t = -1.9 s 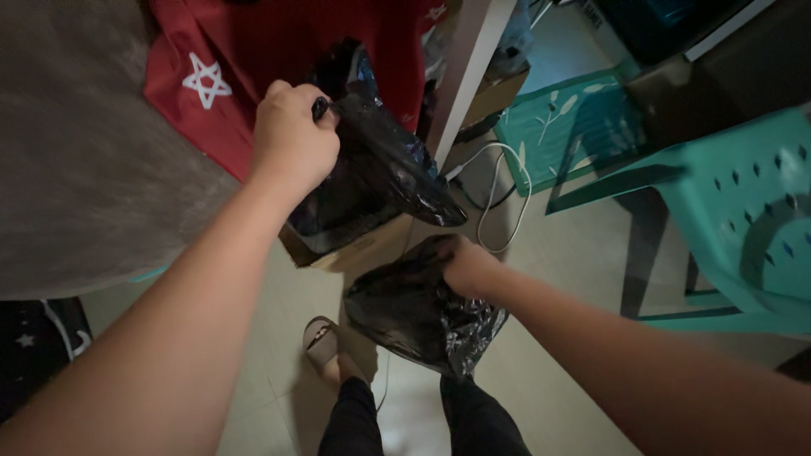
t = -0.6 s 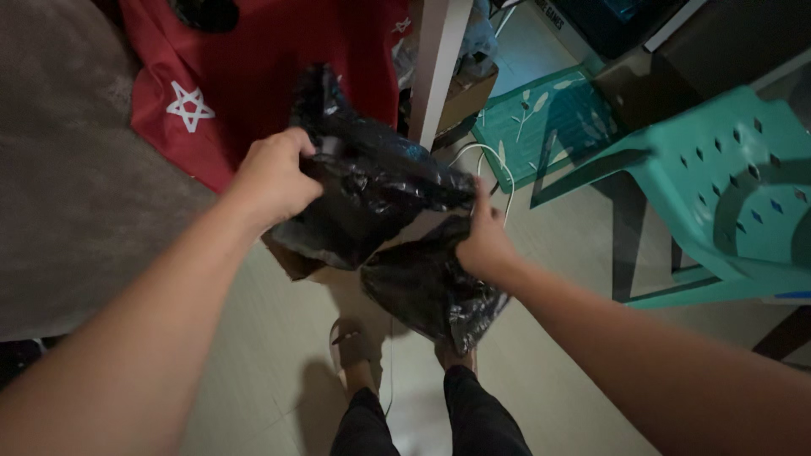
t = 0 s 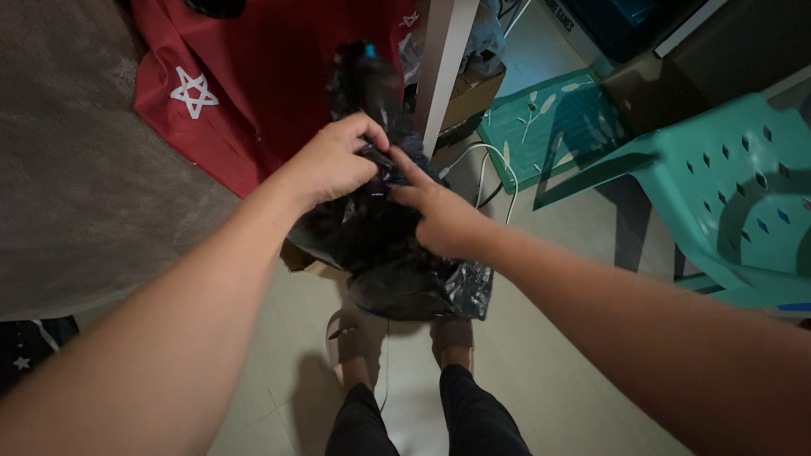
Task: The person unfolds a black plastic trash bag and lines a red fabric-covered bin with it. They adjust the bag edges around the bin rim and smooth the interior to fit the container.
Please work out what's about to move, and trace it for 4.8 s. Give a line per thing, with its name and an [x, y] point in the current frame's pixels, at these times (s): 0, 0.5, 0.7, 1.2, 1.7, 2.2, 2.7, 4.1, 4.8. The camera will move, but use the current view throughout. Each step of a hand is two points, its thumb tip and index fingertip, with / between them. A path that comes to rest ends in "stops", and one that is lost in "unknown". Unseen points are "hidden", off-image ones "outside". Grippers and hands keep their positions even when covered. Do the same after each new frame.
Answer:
filled black plastic bag: [355, 196] [353, 200] [356, 187] [346, 180] [353, 217] [260, 216] [195, 264] [235, 305] [218, 307]
empty black trash bag liner: [424, 281] [427, 283] [423, 279] [430, 259] [468, 244] [462, 215] [423, 168] [322, 185] [332, 174]
left hand: [376, 170]/[386, 144] [376, 74]/[324, 9] [388, 115]/[382, 102] [298, 125]/[305, 116] [393, 167]/[388, 134] [177, 153]/[172, 158] [46, 240]/[27, 226] [212, 248]/[196, 232] [184, 245]/[152, 256]
right hand: [430, 225]/[387, 203] [432, 216]/[392, 189] [433, 204]/[401, 179] [490, 186]/[455, 143] [447, 168]/[382, 142] [478, 144]/[448, 150] [392, 61]/[359, 69] [376, 135]/[348, 102] [367, 127]/[381, 112]

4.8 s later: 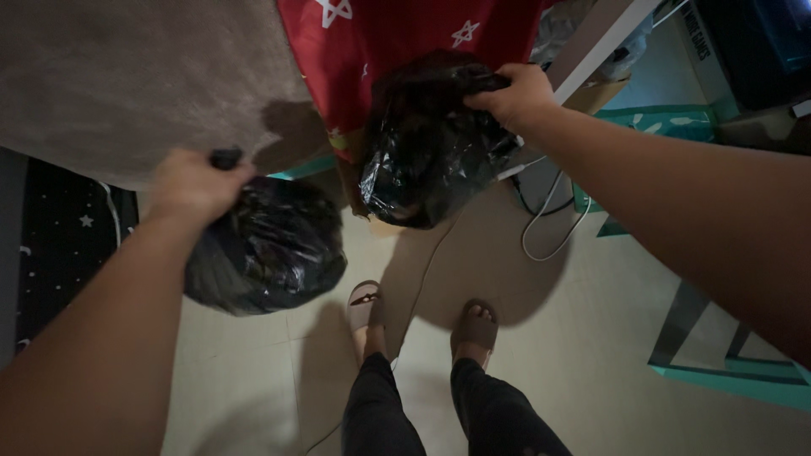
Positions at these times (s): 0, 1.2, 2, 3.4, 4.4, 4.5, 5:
filled black plastic bag: [266, 243] [300, 222] [304, 220] [300, 196] [304, 195] [301, 196] [312, 217]
empty black trash bag liner: [433, 142] [424, 188] stops
left hand: [253, 170]/[215, 172] [283, 162]/[280, 143] [264, 143]/[261, 128] [244, 111]/[252, 119] [229, 193]/[226, 174] [217, 196]/[210, 185] [262, 99]/[270, 103]
right hand: [471, 105]/[487, 94] [316, 183]/[287, 123] [299, 122]/[300, 126] [280, 124]/[294, 124] [318, 77]/[334, 69] [322, 73]/[341, 67] [297, 126]/[268, 85]

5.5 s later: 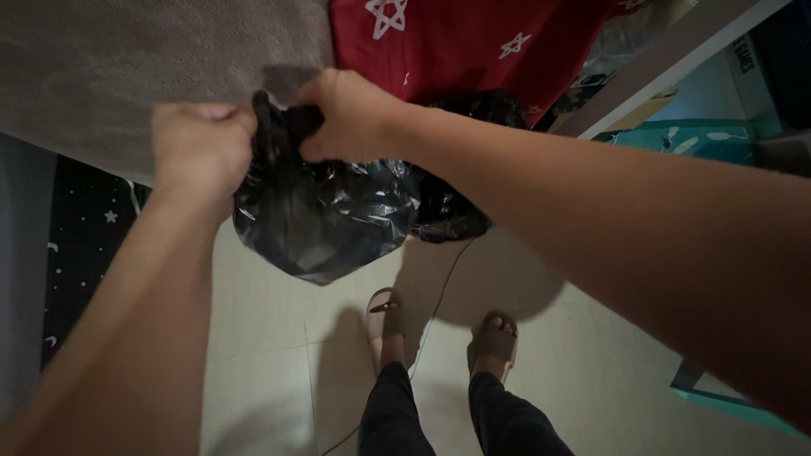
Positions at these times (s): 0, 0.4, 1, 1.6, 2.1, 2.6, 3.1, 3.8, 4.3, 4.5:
filled black plastic bag: [323, 209] [306, 172] [319, 199] [314, 198] [313, 185] [320, 170] [345, 186] [327, 222] [334, 249] [340, 247]
empty black trash bag liner: [452, 196] [452, 196] [452, 196] [452, 196] [452, 196] [452, 196] [452, 196] [454, 151] [461, 148] [463, 148]
left hand: [253, 108]/[256, 112] [158, 72]/[188, 71] [267, 67]/[273, 83] [275, 109]/[290, 84] [275, 112]/[293, 87] [243, 107]/[257, 90] [290, 127]/[281, 112] [280, 199]/[260, 191] [285, 257]/[271, 245] [302, 267]/[296, 257]
right hand: [312, 153]/[302, 113] [308, 74]/[296, 85] [287, 142]/[286, 137] [331, 68]/[318, 100] [329, 91]/[327, 104] [357, 92]/[368, 104] [309, 107]/[303, 96] [549, 137]/[543, 136] [539, 145]/[537, 135] [536, 149]/[537, 138]

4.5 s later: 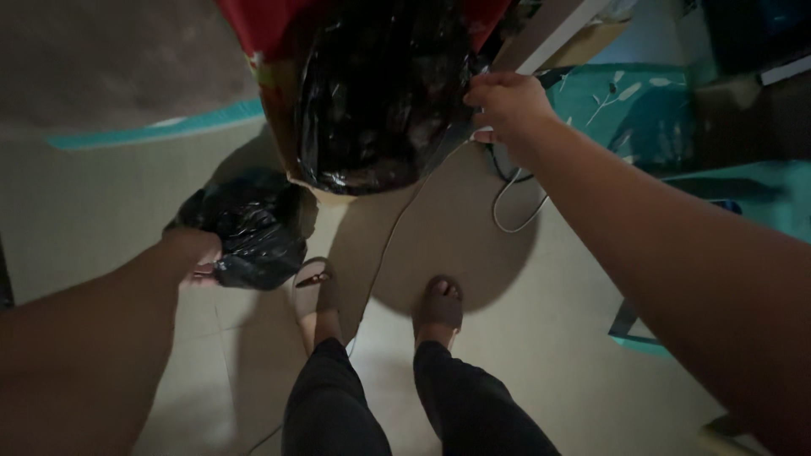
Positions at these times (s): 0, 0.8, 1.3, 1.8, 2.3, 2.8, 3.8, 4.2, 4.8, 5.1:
filled black plastic bag: [251, 231] [287, 267] stops
empty black trash bag liner: [384, 99] [385, 102] [363, 112] [386, 110] [385, 109] [382, 111] [384, 99] [399, 113] [389, 108] [397, 107]
left hand: [218, 256]/[211, 245] [248, 119]/[239, 124] [209, 107]/[206, 101] [381, 107]/[378, 88] [363, 164]/[351, 113] [301, 220]/[304, 216] [393, 158]/[382, 133] [338, 59]/[337, 39] [277, 9]/[293, 20] [316, 19]/[321, 29]
right hand: [469, 95]/[471, 83] [476, 83]/[491, 90] [458, 122]/[447, 85] [428, 140]/[409, 129] [441, 192]/[419, 122] [429, 166]/[434, 134] [456, 169]/[442, 80] [450, 103]/[467, 24] [437, 81]/[459, 6] [468, 28]/outside

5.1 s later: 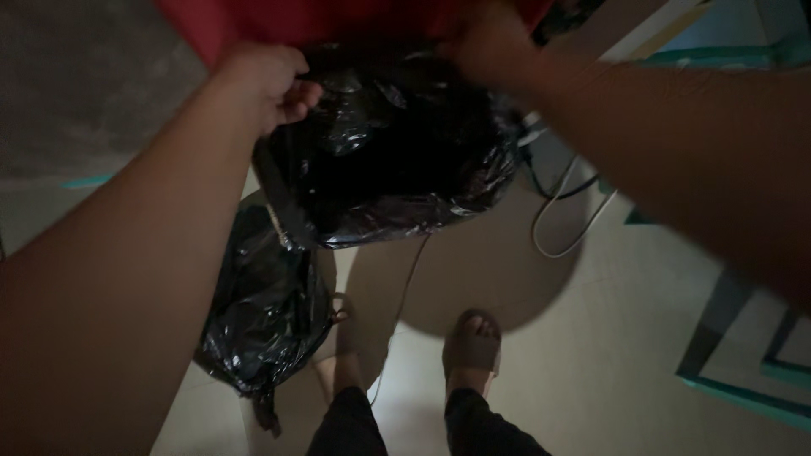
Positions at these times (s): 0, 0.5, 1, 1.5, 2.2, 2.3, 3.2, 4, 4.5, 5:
empty black trash bag liner: [387, 149] [394, 171] [356, 168] [361, 168] [352, 170] [345, 171] [359, 173] [371, 194] [362, 149] [366, 161]
left hand: [299, 61]/[306, 70] [299, 99]/[291, 104] [254, 184]/[236, 173] [228, 187]/[244, 184] [213, 192]/[231, 187] [183, 148]/[206, 155] [220, 104]/[228, 112] [328, 159]/[331, 152] [384, 207]/[378, 206] [352, 183]/[345, 183]
right hand: [474, 58]/[460, 27] [462, 39]/[489, 22] [342, 194]/[349, 113] [340, 263]/[313, 235] [348, 296]/[336, 266] [360, 270]/[359, 245] [496, 191]/[482, 191] [467, 209]/[490, 164] [395, 207]/[389, 162] [404, 210]/[399, 176]

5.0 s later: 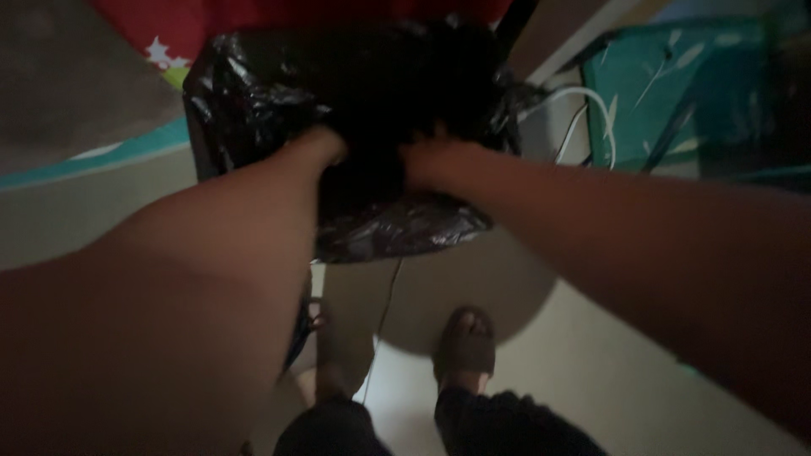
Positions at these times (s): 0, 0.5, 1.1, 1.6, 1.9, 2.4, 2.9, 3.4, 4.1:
empty black trash bag liner: [361, 137] [322, 140] [383, 137] [381, 136] [363, 120] [379, 138] [373, 162] [368, 149] [363, 169]
cardboard box bin: [330, 238] [330, 238] [330, 238] [330, 238] [330, 238] [330, 238] [330, 238] [364, 162] [338, 185]
left hand: [347, 163]/[338, 163] [385, 162]/[376, 161] [364, 165]/[357, 163] [354, 181]/[348, 180] [344, 155]/[339, 157] [261, 171]/[228, 163] [227, 192]/[220, 197] [269, 160]/[270, 157] [275, 212]/[256, 192]
right hand: [405, 187]/[397, 151] [409, 148]/[399, 121] [414, 196]/[416, 196] [433, 175]/[432, 174] [427, 110]/[414, 108] [508, 154]/[505, 156] [535, 146]/[549, 145] [443, 130]/[465, 112] [432, 193]/[432, 161]

